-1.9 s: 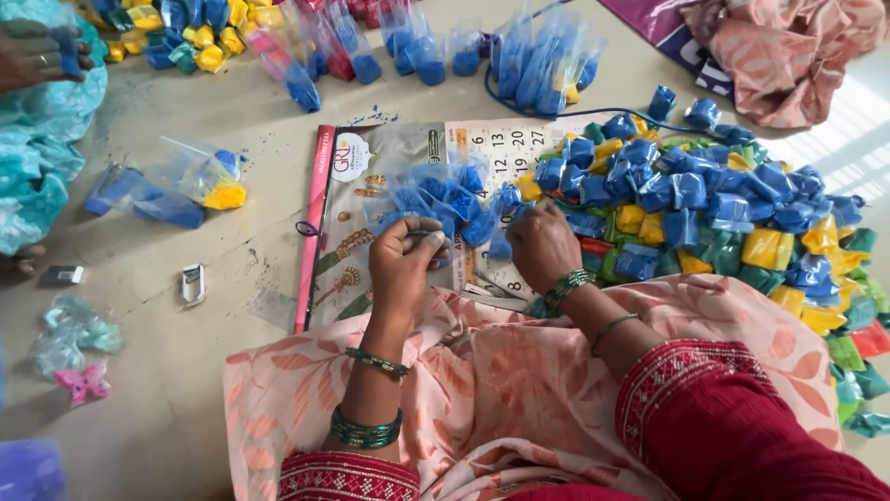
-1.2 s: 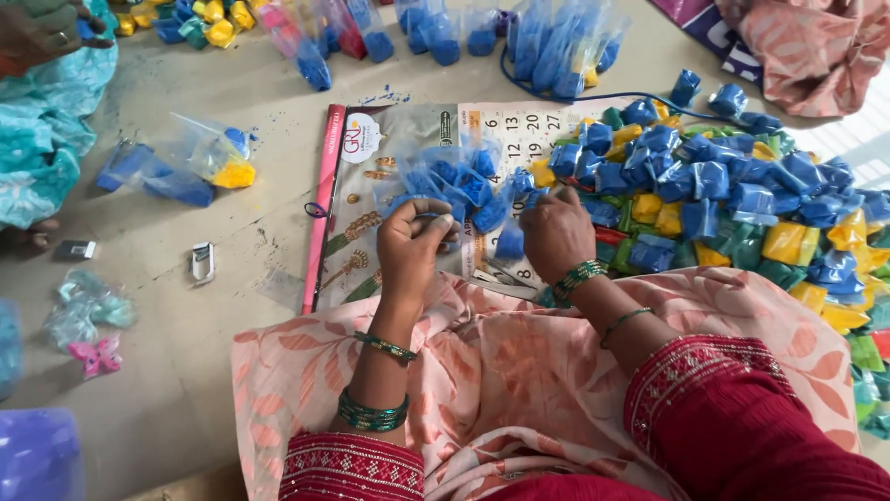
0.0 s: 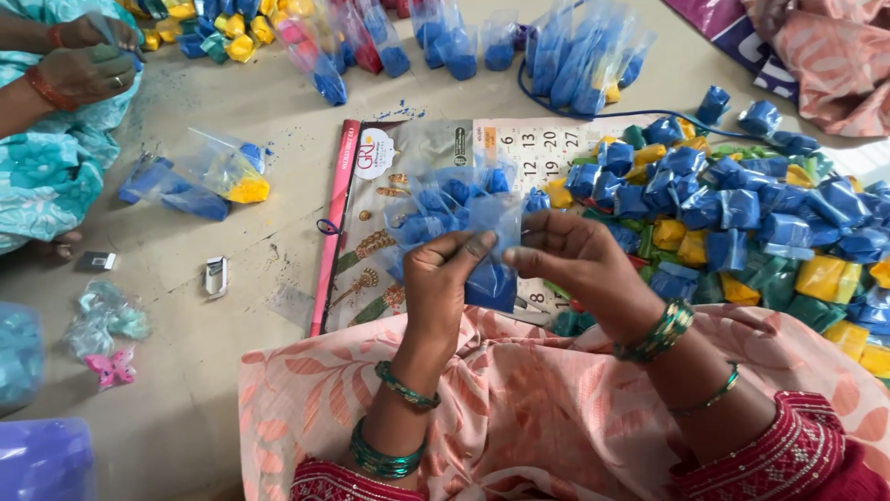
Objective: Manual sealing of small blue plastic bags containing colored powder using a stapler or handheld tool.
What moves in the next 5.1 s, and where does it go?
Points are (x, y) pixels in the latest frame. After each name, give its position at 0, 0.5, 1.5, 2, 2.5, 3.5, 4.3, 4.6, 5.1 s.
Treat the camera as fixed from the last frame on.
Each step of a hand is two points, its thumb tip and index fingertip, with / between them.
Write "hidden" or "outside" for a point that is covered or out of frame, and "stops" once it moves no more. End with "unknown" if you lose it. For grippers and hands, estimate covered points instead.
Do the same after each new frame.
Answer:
small clear bag of blue powder: (492, 267) (503, 275) (505, 269) (504, 268) (527, 251) (512, 254) (509, 264) (490, 276) (512, 279)
left hand: (488, 238)/(491, 242) (484, 246)/(487, 232) (484, 242)/(486, 215) (486, 260)/(495, 252) (450, 235)/(451, 224) (457, 245)/(462, 237) (462, 245)/(469, 237) (479, 247)/(485, 225) (487, 251)/(505, 252)
right hand: (521, 253)/(512, 231) (522, 243)/(514, 232) (522, 244)/(513, 228) (519, 252)/(512, 243) (536, 247)/(538, 242) (526, 246)/(527, 254) (534, 264)/(536, 270) (508, 271)/(510, 259) (524, 237)/(510, 231)

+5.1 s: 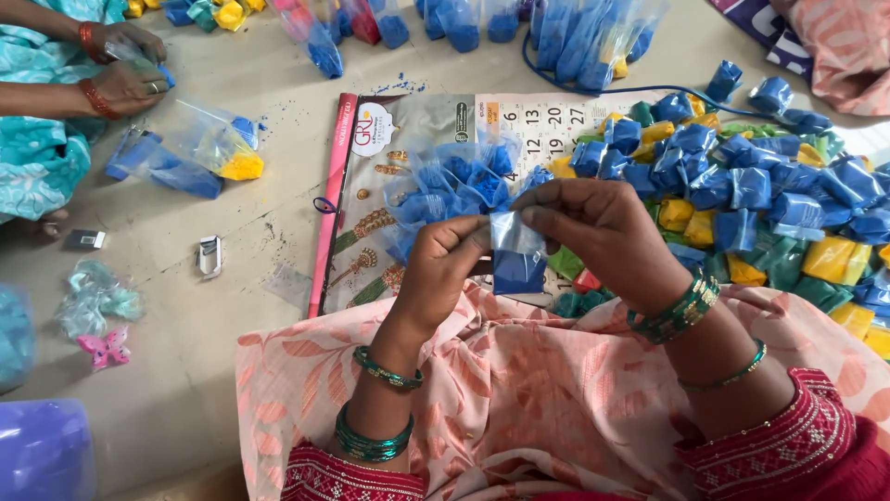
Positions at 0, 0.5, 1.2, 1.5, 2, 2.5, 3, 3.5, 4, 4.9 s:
small clear bag of blue powder: (517, 260) (505, 266) (519, 265) (503, 255) (497, 259) (505, 256) (507, 255) (505, 249) (504, 255) (494, 246)
left hand: (492, 231)/(510, 232) (495, 234)/(501, 243) (507, 241)/(517, 235) (490, 227)/(498, 221) (474, 224)/(483, 221) (483, 226)/(498, 225) (494, 229)/(496, 229) (490, 231)/(496, 221) (478, 233)/(492, 229) (501, 247)/(495, 229)
right hand: (531, 216)/(516, 210) (530, 220)/(506, 212) (531, 235)/(513, 217) (522, 229)/(512, 215) (527, 228)/(506, 219) (521, 232)/(510, 219) (523, 231)/(512, 215) (523, 224)/(519, 211) (530, 246)/(511, 233) (530, 253)/(510, 224)

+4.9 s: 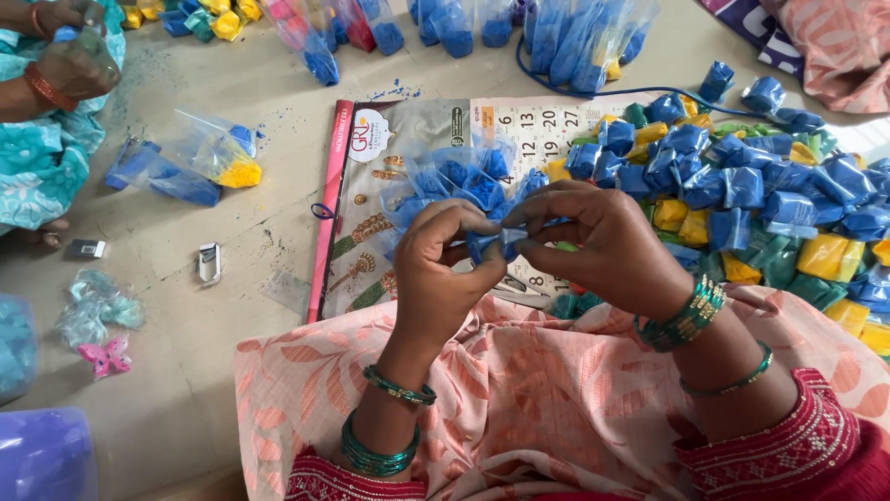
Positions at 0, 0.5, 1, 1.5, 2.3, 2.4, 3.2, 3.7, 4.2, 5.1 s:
small clear bag of blue powder: (491, 246) (497, 248) (493, 250) (479, 236) (449, 232) (437, 232) (419, 246) (446, 257) (448, 254) (468, 240)
small metal stapler: (512, 283) (512, 283) (512, 283) (512, 283) (512, 283) (512, 283) (494, 271) (493, 281) (498, 277) (518, 260)
left hand: (498, 247)/(491, 229) (499, 251)/(495, 230) (497, 247)/(491, 232) (490, 234)/(482, 209) (460, 220)/(462, 215) (439, 215)/(442, 209) (433, 237)/(438, 229) (460, 255)/(468, 248) (472, 255)/(472, 236) (492, 253)/(485, 251)
right hand: (526, 252)/(506, 223) (528, 245)/(526, 226) (520, 247)/(517, 227) (512, 236)/(504, 221) (515, 229)/(495, 218) (520, 242)/(516, 236) (516, 301)/(482, 268) (488, 313)/(471, 274) (493, 309)/(481, 272) (503, 275)/(502, 248)

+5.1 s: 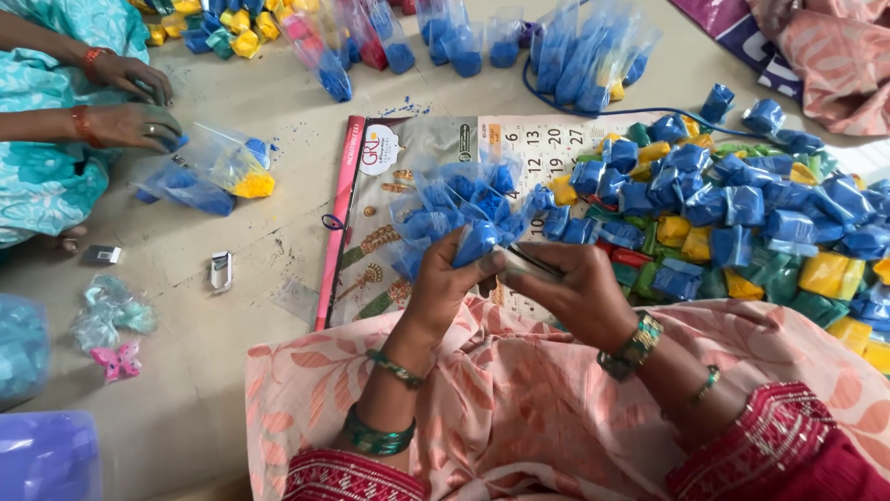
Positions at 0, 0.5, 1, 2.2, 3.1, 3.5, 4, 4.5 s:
small clear bag of blue powder: (477, 245) (454, 239) (451, 246) hidden hidden hidden hidden hidden
small metal stapler: (526, 263) (497, 273) (511, 257) (521, 290) stops
small clear bag of blue powder with print: hidden hidden hidden (507, 228) (533, 235) (531, 241) (513, 241) (501, 235)
left hand: (501, 257)/(494, 256) (435, 223)/(450, 222) (431, 233)/(437, 234) (412, 229)/(416, 221) (446, 237)/(453, 233) (456, 242)/(463, 240) (464, 249)/(467, 237) (472, 243)/(484, 230)
right hand: (512, 278)/(511, 252) (482, 295)/(493, 240) (505, 262)/(520, 258) (514, 254)/(522, 245) (535, 215)/(549, 221) (533, 224)/(543, 225) (527, 222)/(541, 220) (533, 213)/(533, 207)

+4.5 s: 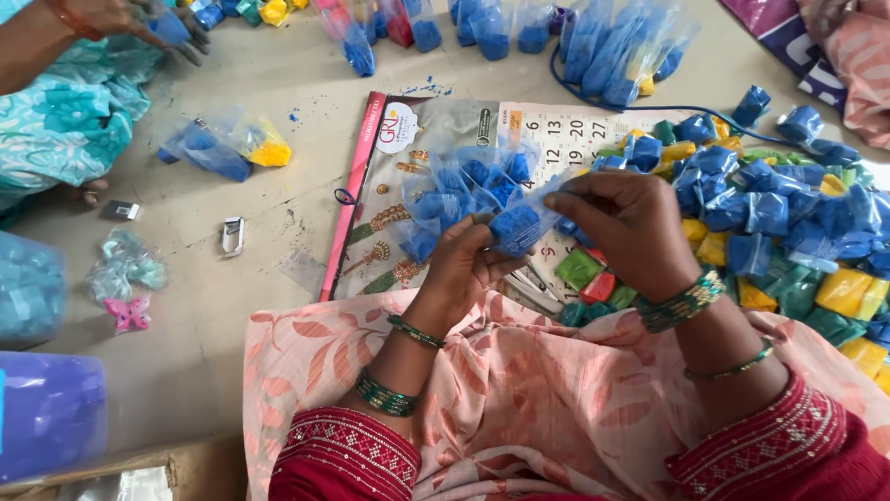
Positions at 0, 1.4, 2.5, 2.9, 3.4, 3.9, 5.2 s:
small clear bag of blue powder with print: (520, 224) (547, 211) (501, 216) (495, 219) (515, 221) (538, 208) (533, 219)
left hand: (489, 230)/(504, 218) (529, 254)/(524, 213) (529, 264)/(530, 245) (529, 269)/(535, 244) (537, 269)/(543, 250) (533, 247)/(508, 223) (519, 224)/(498, 220)
right hand: (557, 204)/(557, 198) (589, 187)/(611, 180) (525, 261)/(537, 236) (517, 270)/(522, 246) (534, 260)/(542, 239) (552, 240)/(552, 221) (538, 251)/(545, 231)

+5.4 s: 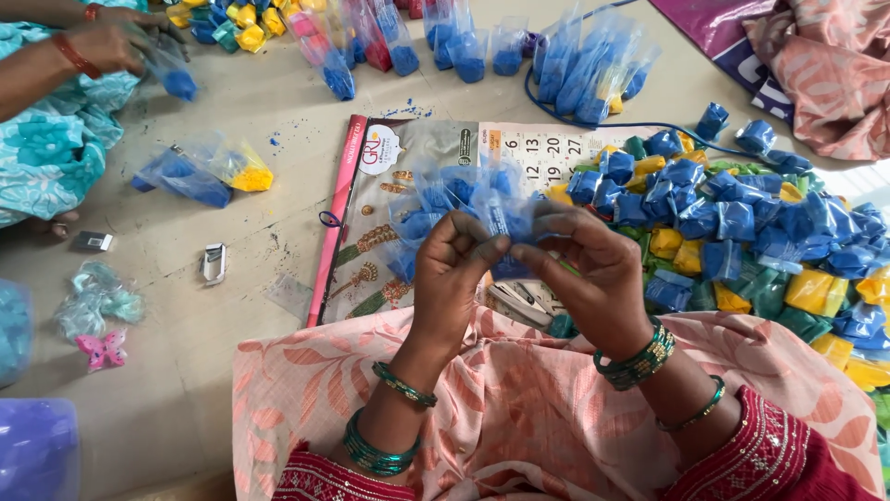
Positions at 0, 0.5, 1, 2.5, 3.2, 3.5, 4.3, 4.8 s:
small clear bag of blue powder with print: (509, 242) (515, 269) (519, 279) (509, 262) (517, 266) (527, 250) (533, 254) (535, 247)
left hand: (502, 242)/(483, 244) (496, 245)/(492, 237) (511, 261)/(511, 237) (506, 246)/(496, 242) (488, 240)/(491, 228) (450, 224)/(454, 215) (448, 226)/(453, 219) (453, 234)/(457, 227)
right hand: (525, 258)/(529, 235) (559, 245)/(546, 199) (557, 243)/(578, 233) (532, 250)/(544, 209) (528, 242)/(522, 236) (525, 237)/(529, 230) (541, 235)/(547, 231) (540, 229)/(544, 223)

